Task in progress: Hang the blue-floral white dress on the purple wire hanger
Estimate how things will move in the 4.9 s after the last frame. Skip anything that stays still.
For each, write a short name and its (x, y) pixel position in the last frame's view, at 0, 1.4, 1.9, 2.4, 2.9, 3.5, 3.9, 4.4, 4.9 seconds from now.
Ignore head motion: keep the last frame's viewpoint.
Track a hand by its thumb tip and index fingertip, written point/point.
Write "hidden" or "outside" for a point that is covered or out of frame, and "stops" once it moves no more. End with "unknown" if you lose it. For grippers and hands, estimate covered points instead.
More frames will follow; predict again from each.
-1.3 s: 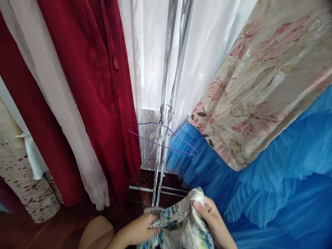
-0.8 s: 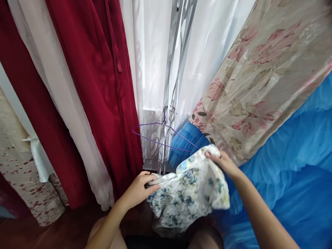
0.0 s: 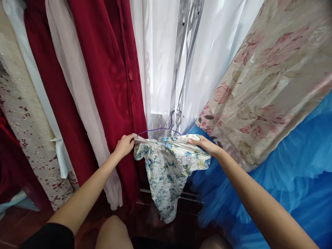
blue-floral white dress: (169, 168) (129, 196) (173, 173) (175, 179) (170, 177) (179, 172) (181, 169) (179, 166) (175, 168)
purple wire hanger: (170, 135) (152, 167) (186, 132) (179, 141) (177, 141) (184, 139) stops
left hand: (135, 140)/(139, 139) (183, 145)/(178, 158) (140, 160)/(153, 160) (160, 187)/(158, 180) (161, 188)/(160, 181) (164, 192)/(162, 189) (180, 200)/(184, 193) (184, 197)/(184, 200) (175, 183)/(176, 180)
right hand: (189, 141)/(185, 141) (192, 174)/(184, 176) (222, 149)/(217, 153) (222, 165)/(227, 159) (171, 184)/(171, 195) (183, 192)/(180, 199) (189, 194)/(187, 198) (187, 174)/(184, 178) (185, 148)/(181, 151)

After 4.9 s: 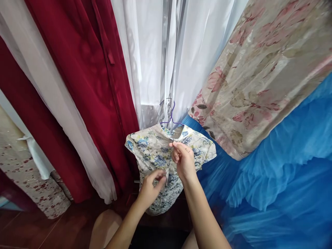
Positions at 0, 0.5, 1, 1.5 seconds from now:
blue-floral white dress: (165, 163) (167, 160) (175, 168) (190, 197)
left hand: (166, 177)/(167, 174) (152, 129)/(153, 129) unknown
right hand: (175, 141)/(171, 145) (169, 153)/(172, 162) (184, 172)/(181, 174) (188, 178)/(176, 179)

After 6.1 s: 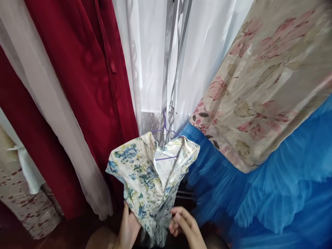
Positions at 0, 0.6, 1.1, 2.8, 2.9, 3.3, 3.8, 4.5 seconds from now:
blue-floral white dress: (151, 181) (155, 187) (165, 179) (166, 179) (170, 183) (166, 222) (191, 220) (167, 191)
left hand: (131, 199)/(144, 192) (131, 204)/(128, 197) (161, 214)/(162, 213) (128, 156)/(127, 161) unknown
right hand: (175, 208)/(170, 209) (172, 208)/(176, 224) (159, 213)/(160, 225) (171, 182)/(172, 189) (184, 189)/(182, 195) (177, 196)/(167, 202) (213, 195)/(216, 202) (188, 147)/(185, 143)

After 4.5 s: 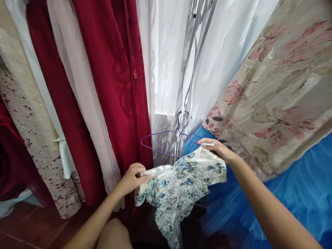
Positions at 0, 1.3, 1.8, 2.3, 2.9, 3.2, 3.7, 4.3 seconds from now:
blue-floral white dress: (179, 188) (160, 207) (156, 200) (178, 187) (176, 183) (176, 183) (182, 174) (180, 182)
purple wire hanger: (176, 142) (142, 159) (178, 170) (187, 146) (187, 146) (190, 146) (192, 144) (192, 144)
left hand: (150, 175)/(143, 179) (147, 129)/(152, 137) (189, 153)/(191, 153) (139, 174)/(155, 166) (173, 204)/(170, 189) (165, 197)/(159, 187) (183, 209)/(183, 204) (186, 220)/(186, 222)
right hand: (201, 148)/(198, 144) (191, 198)/(178, 182) (221, 180)/(221, 193) (223, 156)/(216, 160) (181, 200)/(181, 212) (184, 201)/(184, 219) (181, 203)/(176, 215) (191, 150)/(186, 155)

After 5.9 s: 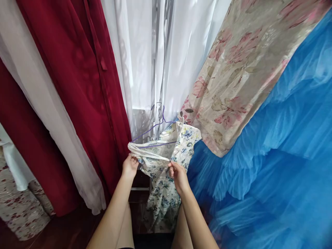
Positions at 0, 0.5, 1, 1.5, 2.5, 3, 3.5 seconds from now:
blue-floral white dress: (167, 166) (177, 158) (184, 179) (161, 203) (152, 166) (165, 163) (157, 171)
left hand: (134, 152)/(133, 154) (158, 167)/(156, 170) (181, 170)/(183, 175) (156, 192)/(155, 196) (140, 134)/(141, 129) (129, 132)/(129, 132) (121, 139)/(122, 139)
right hand: (172, 161)/(169, 166) (183, 168)/(181, 173) (183, 172)/(177, 174) (161, 187)/(163, 189) (175, 147)/(175, 143) (187, 143)/(187, 148) (196, 139)/(182, 147)

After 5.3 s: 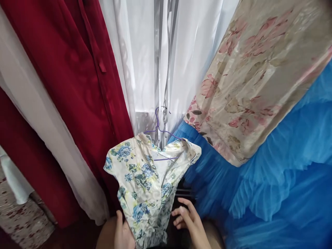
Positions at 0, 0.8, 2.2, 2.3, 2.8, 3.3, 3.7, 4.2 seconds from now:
blue-floral white dress: (149, 185) (161, 172) (160, 171) (160, 171) (159, 171) (158, 170) (167, 189) (175, 219)
left hand: (144, 208)/(146, 195) (163, 202)/(162, 198) (169, 209)/(171, 213) (168, 203)/(169, 207) (160, 151)/(162, 151) (110, 149)/(110, 152) (143, 167)/(144, 167) (182, 193)/(185, 185)
right hand: (180, 204)/(176, 201) (165, 198)/(164, 210) (164, 149)/(165, 155) (166, 151)/(167, 158) (166, 155)/(168, 162) (161, 173)/(162, 180) (181, 187)/(181, 198) (181, 209)/(177, 202)

